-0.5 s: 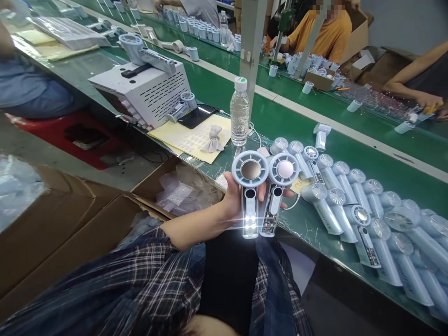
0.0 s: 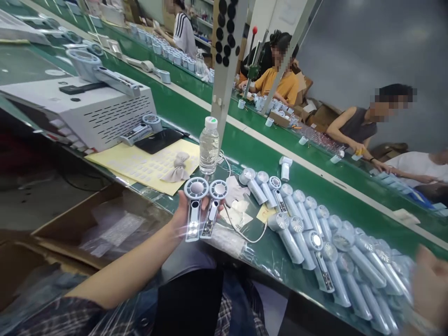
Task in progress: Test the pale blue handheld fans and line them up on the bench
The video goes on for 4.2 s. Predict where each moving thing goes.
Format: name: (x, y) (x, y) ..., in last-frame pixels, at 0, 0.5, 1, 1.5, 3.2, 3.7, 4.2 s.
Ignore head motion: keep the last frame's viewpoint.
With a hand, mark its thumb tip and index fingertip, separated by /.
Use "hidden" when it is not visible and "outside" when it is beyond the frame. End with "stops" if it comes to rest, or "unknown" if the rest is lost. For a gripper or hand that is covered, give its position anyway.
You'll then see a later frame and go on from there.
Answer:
pale blue handheld fan: (195, 203) (194, 208) (163, 212) (139, 232) (180, 247) (231, 217) (226, 223)
pale blue handheld fan: (215, 203) (213, 206) (188, 203) (175, 217) (221, 236) (237, 261) (270, 231)
pale blue handheld fan: (286, 167) (279, 159) (199, 188) hidden (204, 192) stops
white wiping cloth: (235, 191) (235, 191) (235, 191) (226, 198) (232, 279) (227, 186) (227, 186)
left hand: (180, 189)/(202, 209) (177, 193)/(201, 213) (130, 213)/(175, 223) (76, 229)/(165, 240) (139, 235)/(196, 262) (202, 289)/(219, 246) (229, 258)/(231, 232)

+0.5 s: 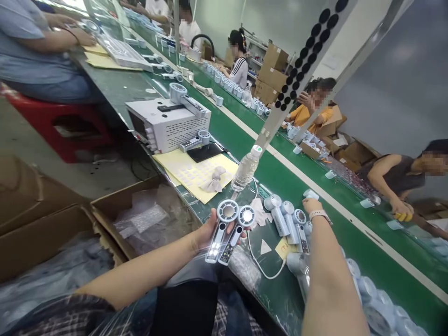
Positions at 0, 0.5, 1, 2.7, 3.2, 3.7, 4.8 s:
pale blue handheld fan: (223, 226) (200, 224) (191, 245) (218, 271) (266, 253) (255, 255) (246, 250)
pale blue handheld fan: (239, 230) (222, 221) (221, 240) (252, 271) (259, 304) (296, 279) (278, 271)
pale blue handheld fan: (311, 197) (236, 210) hidden (236, 214) stops
white wiping cloth: (258, 213) (258, 213) (251, 228) (254, 331) (263, 221) stops
left hand: (213, 208)/(227, 232) (180, 220)/(206, 237) (158, 231)/(204, 257) (195, 250)/(224, 290) (232, 327)/(247, 281) (255, 298)/(256, 265) (247, 272)/(251, 254)
right hand: (295, 193)/(298, 191) (233, 233)/(231, 215) (258, 225)/(253, 225) (263, 283)/(270, 245) (250, 314)/(251, 281) (276, 300)/(275, 282) (269, 286)/(264, 277)

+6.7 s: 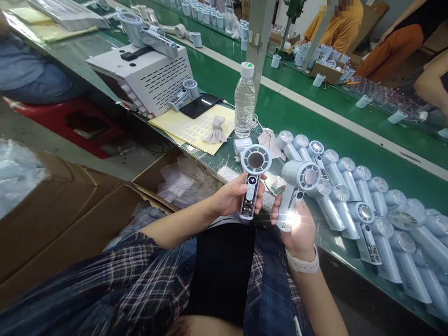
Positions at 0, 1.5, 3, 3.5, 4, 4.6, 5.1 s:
pale blue handheld fan: (253, 177) (238, 169) (245, 179) (248, 202) (247, 185) (250, 173) (244, 175)
pale blue handheld fan: (296, 189) (297, 208) hidden (404, 201) (389, 200) (359, 196) (359, 196)
left hand: (250, 187)/(264, 179) (239, 179)/(243, 171) (241, 185)/(248, 185) (251, 208)/(253, 201) (237, 207)/(260, 182) (199, 138)/(197, 139) (243, 188)/(240, 190)

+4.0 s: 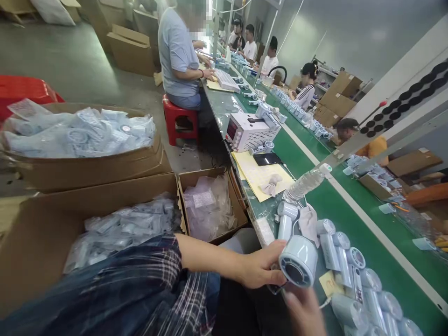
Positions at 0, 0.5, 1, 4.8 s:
pale blue handheld fan: (294, 264) (298, 251) (291, 249) (226, 224)
left hand: (286, 285)/(302, 266) (256, 184)/(253, 183) (284, 261)/(280, 260) unknown
right hand: (284, 282)/(284, 268) (287, 267)/(279, 255) (281, 269)/(273, 261) (227, 239)/(231, 231)

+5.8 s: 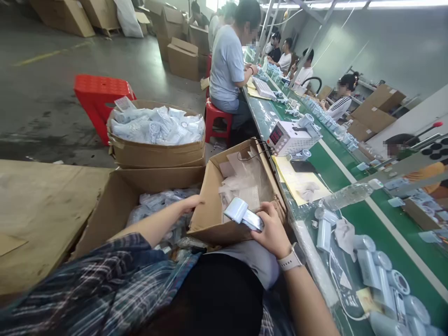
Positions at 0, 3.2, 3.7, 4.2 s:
pale blue handheld fan: (243, 215) (213, 230) (229, 231) (263, 236)
cardboard box of bubble bags: (237, 191) (144, 150) (200, 172) (198, 181)
right hand: (255, 229)/(254, 221) (219, 262)/(219, 247) (230, 253)/(237, 248) (260, 247)/(261, 253)

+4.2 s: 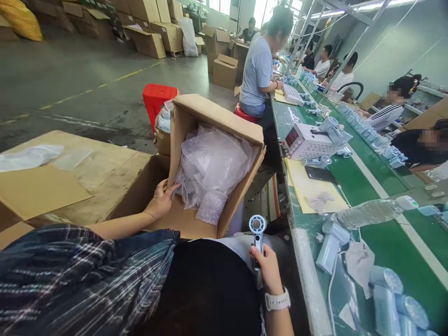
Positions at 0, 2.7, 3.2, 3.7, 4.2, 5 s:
pale blue handheld fan: (258, 235) hidden (265, 232) (270, 244) (276, 259) (316, 284)
cardboard box of bubble bags: (209, 170) (210, 159) (225, 150) (241, 153) stops
bubble wrap bag: hidden hidden hidden hidden (255, 167) (280, 207)
left hand: (172, 196)/(179, 185) (173, 177)/(169, 170) (208, 166)/(213, 155) (239, 188)/(245, 182) (255, 167)/(254, 167) (275, 206)/(274, 190)

